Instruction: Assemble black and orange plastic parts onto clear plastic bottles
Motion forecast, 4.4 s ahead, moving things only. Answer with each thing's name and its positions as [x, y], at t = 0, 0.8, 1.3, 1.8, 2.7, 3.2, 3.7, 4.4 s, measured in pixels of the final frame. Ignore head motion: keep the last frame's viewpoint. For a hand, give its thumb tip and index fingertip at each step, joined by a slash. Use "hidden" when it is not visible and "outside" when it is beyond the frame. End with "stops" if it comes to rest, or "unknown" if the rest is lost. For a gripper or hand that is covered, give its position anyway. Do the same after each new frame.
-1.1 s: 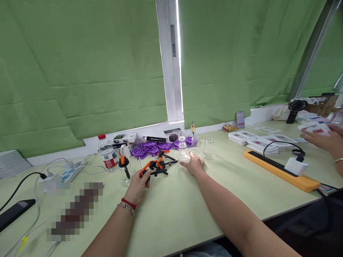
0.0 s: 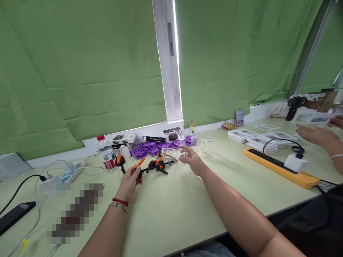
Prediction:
black and orange sprayer head: [142, 170] [153, 176] stops
clear plastic bottle: [176, 154] [168, 169] [167, 172] [168, 177] [166, 174] [167, 177] [165, 175] [165, 175]
left hand: [141, 166]/[140, 169] [150, 171]/[151, 175] [149, 170]/[152, 178] [150, 171]/[151, 178] [148, 169]/[149, 177] stops
right hand: [179, 159]/[180, 148] [171, 173]/[168, 161] [171, 177]/[167, 162] [170, 167]/[169, 168] [171, 180]/[167, 164] [173, 161]/[168, 164] [172, 162]/[171, 171] [172, 161]/[169, 170]

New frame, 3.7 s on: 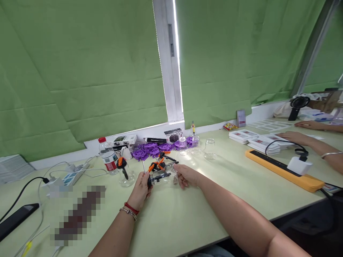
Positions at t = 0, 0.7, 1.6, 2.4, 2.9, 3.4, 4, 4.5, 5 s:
right hand: [174, 165]/[172, 173] [173, 164]/[170, 172] [172, 176]/[169, 160] [172, 173]/[168, 164] [172, 177]/[168, 160] [172, 171]/[167, 165] [173, 167]/[168, 169] [172, 170]/[167, 168] [170, 174]/[167, 162]

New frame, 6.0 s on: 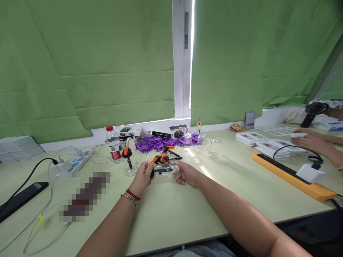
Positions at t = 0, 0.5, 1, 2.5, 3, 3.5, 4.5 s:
black and orange sprayer head: [156, 171] [154, 162] [135, 161] hidden [131, 159] stops
clear plastic bottle: [169, 171] [167, 170] [140, 174] hidden [135, 173] stops
black and orange sprayer head: hidden hidden [165, 161] [165, 161] [165, 162] [165, 171] [158, 176]
clear plastic bottle: [215, 148] [215, 148] [215, 148] [214, 147] [217, 146] [217, 146] [201, 142]
left hand: [154, 162]/[152, 168] [160, 170]/[155, 161] [141, 167]/[136, 162] unknown
right hand: [176, 162]/[171, 166] [174, 163]/[166, 169] [183, 160]/[183, 156] [208, 154]/[220, 150] [208, 152]/[221, 149] [208, 152]/[222, 149] [198, 150]/[205, 141]

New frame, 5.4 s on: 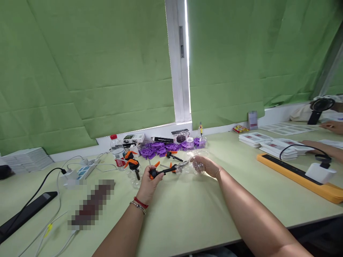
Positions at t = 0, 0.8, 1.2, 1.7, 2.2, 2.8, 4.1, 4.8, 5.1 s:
black and orange sprayer head: [157, 173] [165, 177] [168, 179] [167, 178] stops
clear plastic bottle: [190, 167] [182, 173] [181, 176] [181, 174] [181, 175] [181, 177] [179, 176] stops
left hand: [163, 173]/[156, 169] [171, 180]/[165, 173] [164, 174]/[168, 174] [165, 173]/[162, 170] [165, 174]/[166, 176] stops
right hand: [196, 157]/[192, 162] [183, 167]/[181, 170] [183, 167]/[182, 169] [184, 170]/[181, 167] [184, 174]/[181, 167] [185, 163]/[181, 167] [185, 169]/[183, 172] [185, 169]/[181, 169] [185, 161]/[184, 173]

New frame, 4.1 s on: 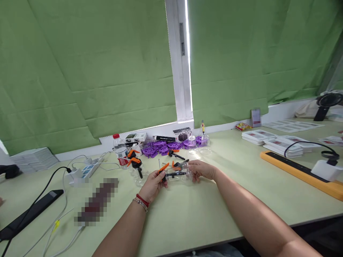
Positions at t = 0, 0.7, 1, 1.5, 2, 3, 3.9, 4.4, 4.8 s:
right hand: [187, 167]/[185, 170] [187, 167]/[184, 167] [187, 159]/[186, 171] [187, 166]/[187, 169] [188, 171]/[183, 165] [188, 166]/[183, 160] [188, 173]/[181, 159] [186, 162]/[186, 171] [187, 168]/[184, 169]

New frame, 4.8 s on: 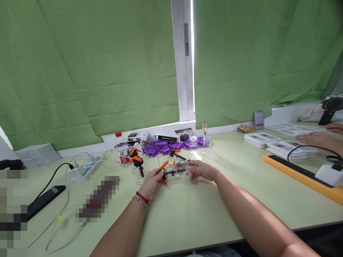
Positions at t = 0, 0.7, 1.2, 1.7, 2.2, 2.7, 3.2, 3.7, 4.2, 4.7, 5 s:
black and orange sprayer head: [168, 173] [168, 173] [168, 174] [168, 174] [167, 174] [162, 166] [155, 159] [152, 152] stops
clear plastic bottle: [181, 171] [181, 171] [181, 171] [182, 172] [181, 172] [173, 179] [159, 173] [155, 164] stops
black and orange sprayer head: [178, 165] [178, 165] [178, 165] [178, 165] [178, 165] [178, 165] [178, 165] [179, 167] [177, 175] [176, 179] [175, 177]
left hand: [165, 170]/[166, 172] [165, 170]/[166, 173] [165, 170]/[167, 172] [166, 171]/[167, 173] [166, 171]/[166, 173] [168, 173]/[162, 162] [160, 168]/[152, 158] [170, 182]/[169, 168] [174, 184]/[176, 170] stops
right hand: [188, 169]/[185, 169] [189, 169]/[183, 166] [189, 173]/[182, 162] [188, 171]/[183, 167] [189, 171]/[184, 168] [181, 186]/[173, 176] [190, 166]/[187, 159] [187, 172]/[182, 166] [195, 161]/[193, 156] [203, 153]/[213, 145] [206, 152]/[215, 147]

